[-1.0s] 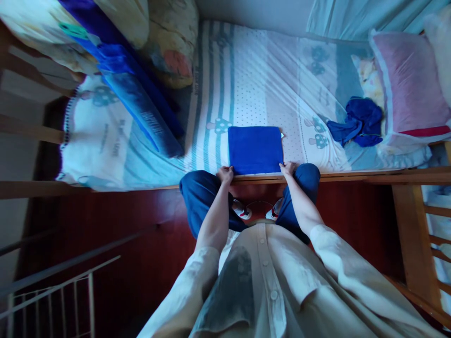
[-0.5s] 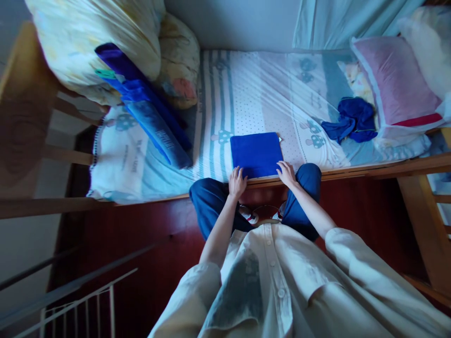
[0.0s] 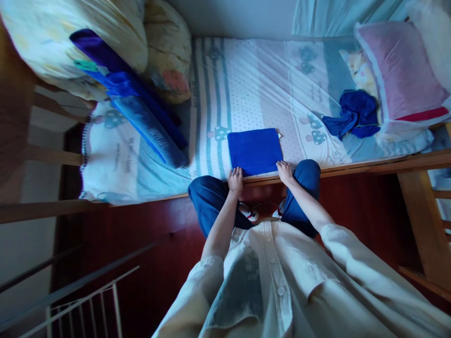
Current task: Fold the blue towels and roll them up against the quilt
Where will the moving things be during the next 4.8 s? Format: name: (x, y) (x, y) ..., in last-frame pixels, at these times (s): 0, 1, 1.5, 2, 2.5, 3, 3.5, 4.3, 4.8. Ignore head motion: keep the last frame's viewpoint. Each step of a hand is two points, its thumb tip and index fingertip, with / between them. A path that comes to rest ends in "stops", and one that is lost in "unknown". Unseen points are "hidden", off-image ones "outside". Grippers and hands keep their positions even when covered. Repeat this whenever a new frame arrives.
royal blue towel: (255, 152) (255, 155) (254, 157) (254, 157) (254, 157) (254, 156) (256, 163) stops
left hand: (239, 176)/(241, 167) (234, 177)/(236, 171) (230, 170)/(231, 170) (231, 171)/(231, 172) (240, 173)/(237, 165) (238, 176)/(239, 165) (237, 181)/(241, 172) (232, 170)/(230, 168) (231, 172)/(231, 171)

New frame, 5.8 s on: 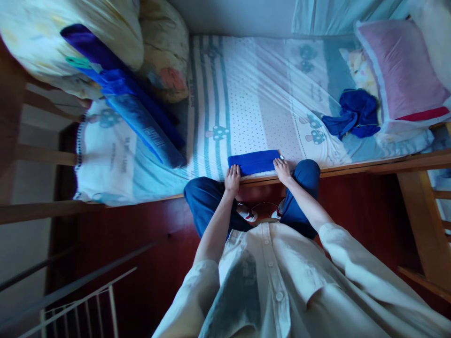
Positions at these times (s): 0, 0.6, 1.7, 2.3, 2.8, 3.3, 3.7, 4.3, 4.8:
royal blue towel: (254, 162) (256, 169) (254, 164) (254, 165) (256, 164) (258, 161) (259, 149) (218, 152) (117, 145)
left hand: (236, 175)/(239, 165) (234, 182)/(239, 172) (230, 167)/(228, 167) (230, 169)/(228, 169) unknown
right hand: (277, 166)/(271, 161) (280, 173)/(275, 167) (276, 161)/(279, 163) (277, 162)/(279, 163) (282, 172)/(282, 164) (278, 176)/(278, 167) (261, 161)/(267, 140) (196, 143)/(206, 138) (48, 143)/(80, 133)

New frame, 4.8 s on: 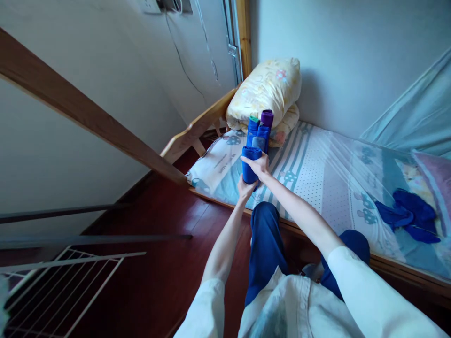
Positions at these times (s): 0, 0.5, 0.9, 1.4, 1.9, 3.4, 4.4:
royal blue towel: (250, 164) (241, 161) (242, 163) stops
long blue towel with white tag: (395, 215) (395, 215) (395, 215) (395, 215) (395, 215) (395, 215) (351, 249)
left hand: (257, 180)/(249, 175) (247, 176)/(241, 169) (246, 177)/(242, 171) (248, 177)/(237, 167) (248, 189)/(243, 180) (293, 227)/(300, 223) (364, 295)/(357, 285)
right hand: (239, 155)/(248, 154) (228, 153)/(238, 151) (230, 154)/(239, 153) (231, 159)/(244, 152) (299, 206)/(305, 201) (410, 218)/(407, 215) (396, 299)/(391, 301)

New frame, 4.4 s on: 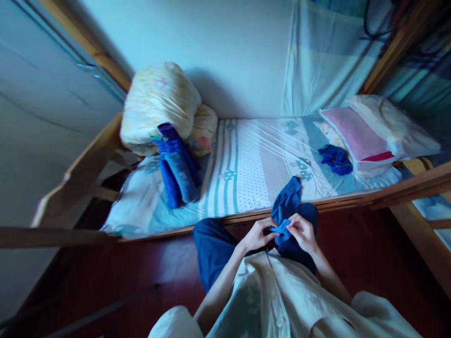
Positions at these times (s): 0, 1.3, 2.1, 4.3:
long blue towel with white tag: (285, 207) (298, 206) (326, 215) (264, 202)
left hand: (280, 235)/(279, 231) (286, 211)/(277, 214) (261, 256)/(258, 249) (196, 186)/(197, 188)
right hand: (285, 226)/(290, 228) (308, 195)/(304, 195) (360, 186)/(363, 191) (333, 179)/(332, 179)

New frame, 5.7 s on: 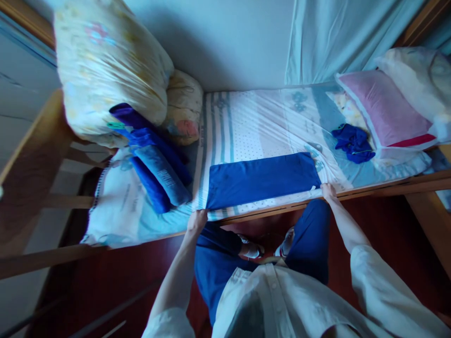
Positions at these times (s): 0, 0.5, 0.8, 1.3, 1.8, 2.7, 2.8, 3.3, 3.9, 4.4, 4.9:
long blue towel with white tag: (262, 179) (255, 173) stops
left hand: (204, 213)/(209, 212) (242, 189)/(241, 182) (247, 192)/(244, 182) (246, 193)/(243, 182) (246, 193)/(243, 182) (246, 190)/(245, 181) (246, 190)/(245, 181) (246, 191)/(244, 182) (236, 187)/(239, 179) (225, 188)/(224, 179) (246, 176)/(244, 168)
right hand: (320, 187)/(318, 189) (303, 186)/(298, 182) (258, 184)/(254, 177) (255, 186)/(251, 180) (286, 178)/(286, 169) (282, 174)/(286, 166) (265, 181)/(268, 171) (258, 186)/(259, 176) stops

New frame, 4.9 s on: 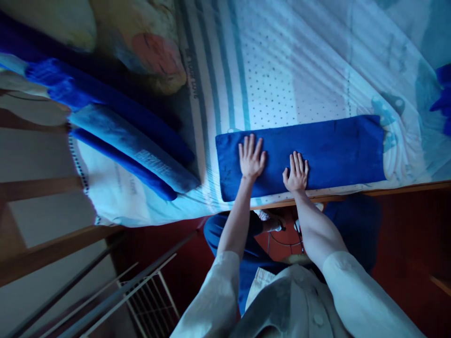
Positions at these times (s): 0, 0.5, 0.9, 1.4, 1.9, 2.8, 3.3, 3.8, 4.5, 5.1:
long blue towel with white tag: (301, 156) (301, 156) (301, 156) (301, 156) (301, 156) (301, 156) (301, 156) (301, 156) (309, 168) (341, 211)
left hand: (272, 153)/(269, 139) (267, 157)/(262, 143) (277, 163)/(274, 148) (279, 163)/(276, 148) (279, 163)/(276, 148) (278, 163)/(274, 148) (278, 163)/(275, 148) (286, 151)/(290, 145) (298, 126)/(302, 126) (304, 129)/(315, 126)
right hand: (287, 169)/(290, 154) (286, 169)/(289, 154) (286, 169)/(289, 155) (328, 144)/(328, 129) (358, 129)/(368, 116) (300, 188)/(296, 194) (296, 182)/(296, 190) (296, 185)/(299, 189) (303, 187)/(301, 187) (330, 211)/(331, 212)

